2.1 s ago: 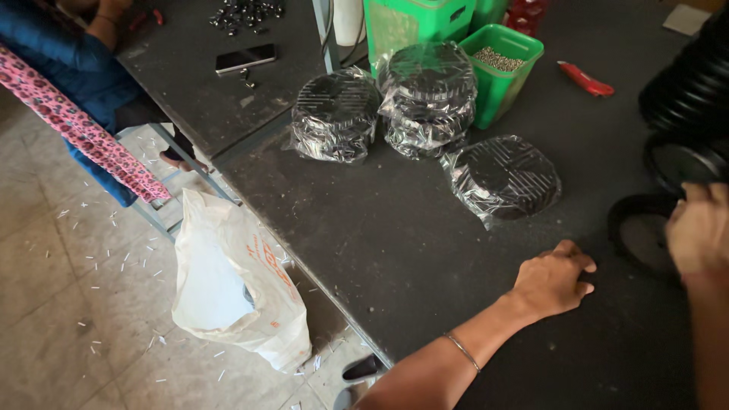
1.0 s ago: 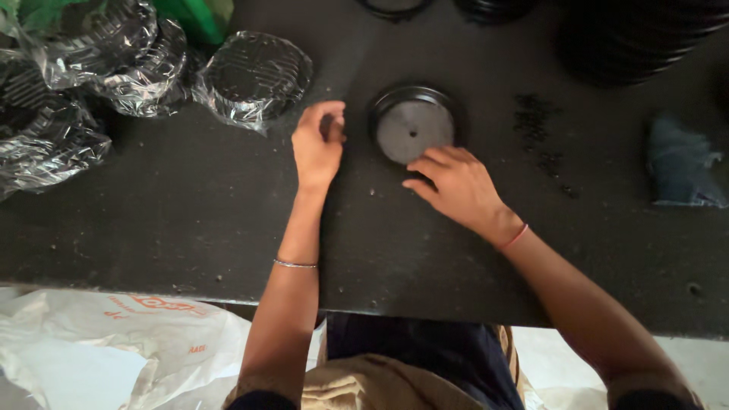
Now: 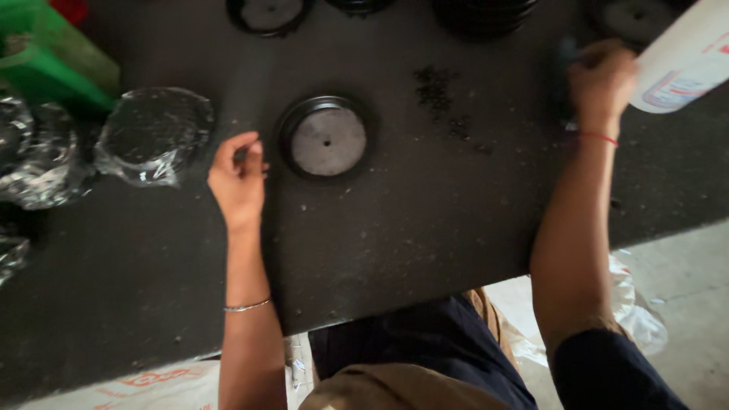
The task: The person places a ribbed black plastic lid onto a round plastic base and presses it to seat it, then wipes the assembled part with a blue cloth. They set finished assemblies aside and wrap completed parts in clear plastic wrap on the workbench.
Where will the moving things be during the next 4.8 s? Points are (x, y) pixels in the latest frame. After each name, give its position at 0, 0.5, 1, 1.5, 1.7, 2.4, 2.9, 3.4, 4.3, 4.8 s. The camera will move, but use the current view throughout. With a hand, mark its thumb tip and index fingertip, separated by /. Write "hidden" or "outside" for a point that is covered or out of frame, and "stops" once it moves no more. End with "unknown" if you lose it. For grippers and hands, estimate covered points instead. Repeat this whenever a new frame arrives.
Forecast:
round black lid with grey inside: (326, 139) (326, 139) (326, 139) (326, 139) (326, 139) (325, 139) (355, 141) (361, 139) (345, 138) (345, 120)
blue cloth: (565, 77) (375, 122) (340, 156) (353, 138) (399, 91) (368, 112) (349, 71) (379, 76) (353, 94) (380, 135)
left hand: (256, 145)/(253, 136) (315, 143)/(311, 117) (314, 144)/(317, 146) (287, 140)/(273, 129) (276, 142)/(247, 139) (292, 132)/(274, 118) (325, 126)/(330, 85) (334, 131)/(348, 80) (316, 130)/(320, 86) (315, 127)/(316, 86)
right hand: (573, 61)/(583, 45) (390, 100)/(377, 97) (354, 134)/(347, 125) (359, 126)/(360, 116) (403, 85)/(412, 77) (369, 109)/(374, 82) (367, 106)/(358, 59) (375, 105)/(386, 30) (358, 102)/(357, 67) (369, 112)/(381, 107)

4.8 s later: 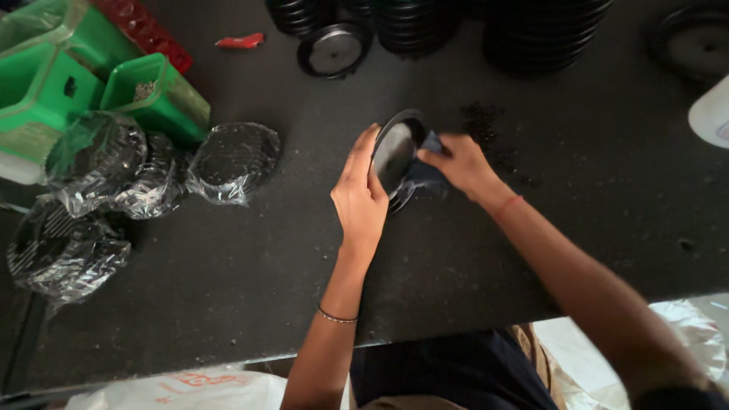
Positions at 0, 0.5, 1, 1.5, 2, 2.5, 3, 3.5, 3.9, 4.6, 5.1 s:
round black lid with grey inside: (396, 155) (397, 168) (368, 199) (369, 182) (366, 186) (353, 204) (358, 211) (318, 169) (344, 176) (317, 165) (320, 184)
blue cloth: (427, 169) (412, 135) (338, 160) (381, 178) (388, 206) (362, 188) (367, 258) (444, 234) (552, 154) stops
left hand: (369, 161)/(372, 126) (374, 160)/(382, 124) (355, 171)/(347, 148) (351, 169)/(357, 141) (350, 183)/(346, 149) (350, 184)/(333, 175) (345, 211)/(334, 199) (293, 165)/(288, 159) (282, 169)/(316, 161) (300, 175)/(305, 153) (288, 169)/(314, 152)
right hand: (418, 147)/(429, 142) (419, 135)/(426, 114) (385, 160)/(373, 132) (391, 155)/(396, 135) (392, 172)/(405, 169) (378, 169)/(380, 147) (385, 228)/(377, 216) (498, 225)/(471, 196) (600, 150)/(595, 141) (487, 106)/(489, 103) (458, 112)/(461, 107)

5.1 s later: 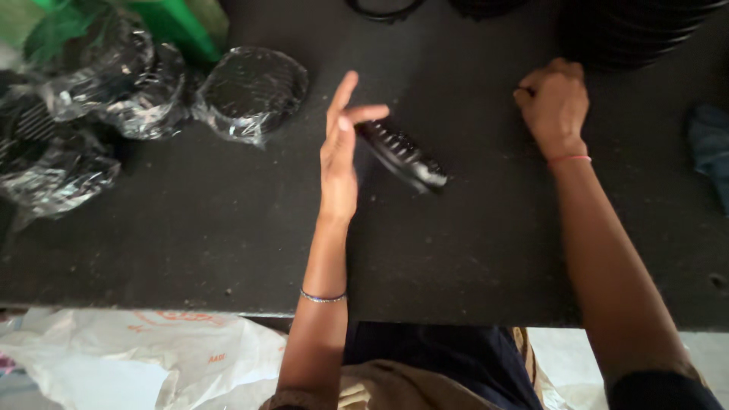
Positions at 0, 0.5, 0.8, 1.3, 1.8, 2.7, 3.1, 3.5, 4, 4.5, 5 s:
round black lid with grey inside: (401, 154) (384, 158) (384, 159) (390, 158) (383, 158) (383, 159) (384, 159) (383, 158) (386, 158) (385, 156) (400, 169)
small black plug: (524, 91) (477, 117) (479, 116) (418, 124) (391, 151) (390, 152) (391, 151) (390, 151) (394, 148) hidden hidden
left hand: (349, 124)/(377, 109) (355, 134)/(344, 110) (357, 137)/(344, 112) (362, 138)/(350, 111) (365, 137)/(352, 110) (364, 138)/(351, 111) (365, 138)/(353, 108) (365, 137)/(352, 108) (367, 138)/(352, 105) (369, 136)/(352, 102) (363, 127)/(368, 125)
right hand: (517, 94)/(521, 90) (486, 115)/(482, 110) (480, 118)/(484, 111) (427, 131)/(428, 120) (399, 154)/(395, 145) (400, 154)/(394, 146) (399, 155)/(395, 145) (398, 156)/(395, 145) (405, 147)/(403, 80) (399, 158)/(386, 86) (447, 130)/(450, 99)

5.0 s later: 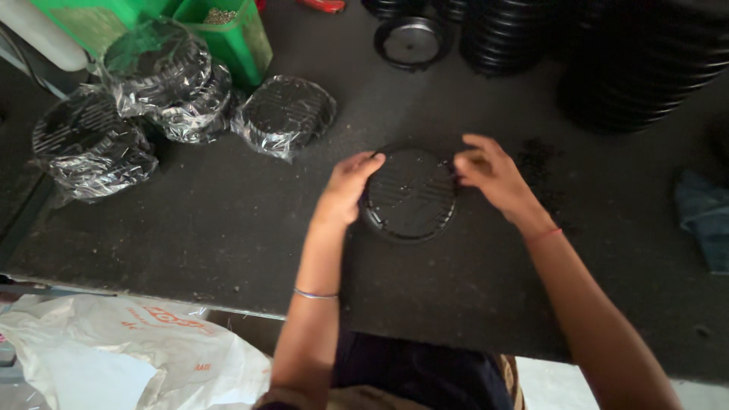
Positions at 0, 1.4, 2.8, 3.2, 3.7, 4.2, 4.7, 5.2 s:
round black lid with grey inside: (410, 195) (430, 27) (425, 39) stops
ribbed black plastic lid: (286, 114) (286, 114) (300, 105) (302, 107) (353, 137) (389, 163) (390, 164) (398, 171)
clear plastic wrap: (282, 118) (282, 118) (298, 110) (301, 111) (354, 141) (386, 168) (387, 168) (399, 171)
left hand: (381, 154)/(385, 153) (431, 50)/(443, 41) (283, 98)/(233, 128) (297, 106)/(254, 114) (343, 139)/(318, 128) (367, 150)/(336, 137) (386, 139)/(356, 122) (399, 163)/(372, 131)
right hand: (456, 165)/(461, 140) (456, 155)/(450, 151) (457, 155)/(454, 152) (457, 156)/(453, 151) (400, 232)/(389, 205) (459, 160)/(453, 160) (450, 164)/(439, 173) (455, 176)/(451, 147)

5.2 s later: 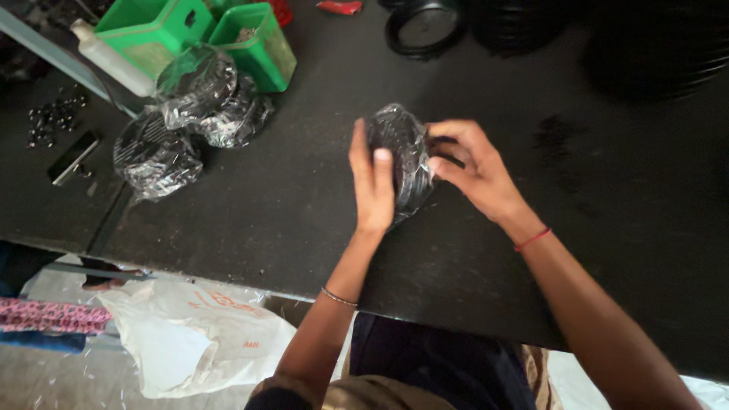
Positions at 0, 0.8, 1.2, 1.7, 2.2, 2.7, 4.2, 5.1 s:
ribbed black plastic lid: (399, 162) (392, 186) (390, 187) (385, 196) (382, 176) (410, 179) (397, 162) (445, 120)
clear plastic wrap: (400, 162) (395, 184) (392, 188) (386, 196) (387, 171) (412, 177) (391, 167) (391, 157)
left hand: (384, 153)/(361, 125) (397, 175)/(392, 156) (387, 170)/(376, 147) (354, 165)/(354, 162) (352, 135)/(351, 133) (407, 134)/(406, 131) (325, 133)/(335, 134) (381, 168)/(378, 156)
right hand: (436, 162)/(432, 134) (416, 180)/(409, 159) (413, 183)/(418, 173) (416, 187)/(420, 179) (446, 150)/(445, 142) (429, 190)/(438, 131) (461, 164)/(460, 167) (518, 134)/(516, 135)

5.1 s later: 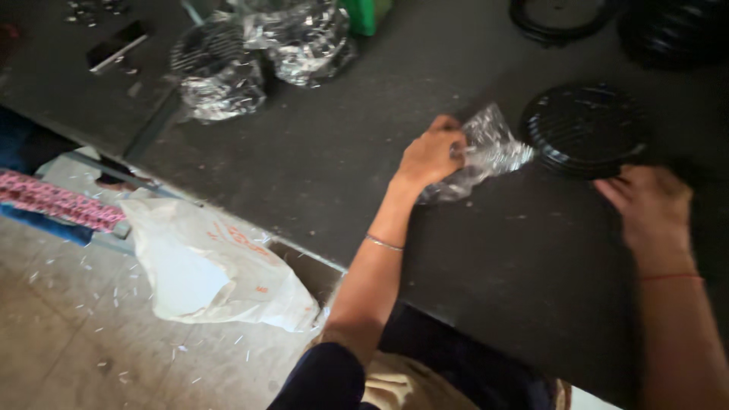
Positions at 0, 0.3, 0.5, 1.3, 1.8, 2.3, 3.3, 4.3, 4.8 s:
ribbed black plastic lid: (585, 128) (585, 128) (585, 128) (585, 128) (585, 128) (585, 128) (585, 128) (523, 104) (565, 132)
round black plastic base: (583, 166) (583, 166) (583, 166) (583, 166) (583, 166) (583, 166) (583, 166) (512, 146) (504, 100)
clear plastic wrap: (481, 154) (447, 122) (458, 128) outside outside hidden hidden hidden hidden
left hand: (462, 161)/(463, 147) (428, 123)/(425, 98) (441, 110)/(450, 97) (531, 217)/(560, 182) (515, 203)/(533, 179) (518, 202)/(541, 177) (465, 126)/(471, 117) (483, 129)/(474, 97) (488, 136)/(486, 120)
right hand: (632, 168)/(626, 168) (624, 171)/(620, 190) (611, 177)/(630, 177) outside outside (537, 395)/(564, 381) outside (566, 138)/(584, 120) (629, 137)/(612, 138)

